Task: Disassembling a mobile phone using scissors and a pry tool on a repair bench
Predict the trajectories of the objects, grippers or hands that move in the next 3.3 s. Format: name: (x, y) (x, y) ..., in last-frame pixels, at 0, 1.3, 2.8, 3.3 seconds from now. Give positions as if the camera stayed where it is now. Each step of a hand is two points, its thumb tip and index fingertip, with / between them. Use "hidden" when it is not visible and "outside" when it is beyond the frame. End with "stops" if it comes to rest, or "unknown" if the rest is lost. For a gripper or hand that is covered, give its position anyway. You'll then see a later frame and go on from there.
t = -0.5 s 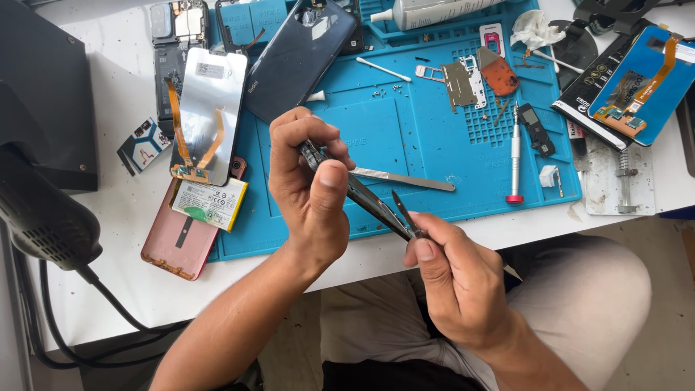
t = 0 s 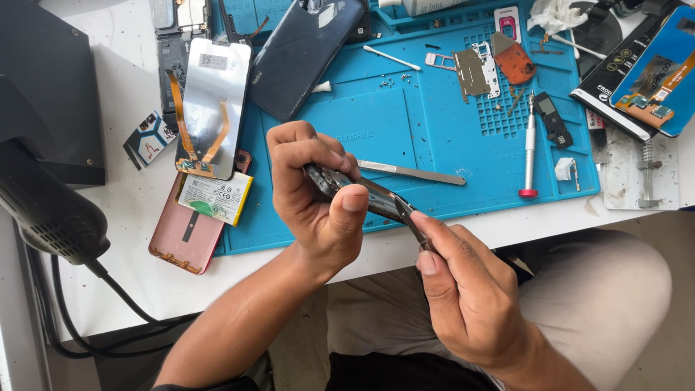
black phone body: (364, 192) (348, 186) (351, 181) (351, 179)
small dark scissors: (415, 226) (404, 216) (393, 199) (399, 200)
left hand: (352, 188)/(337, 163) (359, 191)/(334, 148) (333, 180)/(298, 131) (324, 165)/(304, 141)
right hand: (430, 259)/(422, 215) (420, 237)/(412, 203) (427, 242)/(417, 196) (427, 249)/(421, 198)

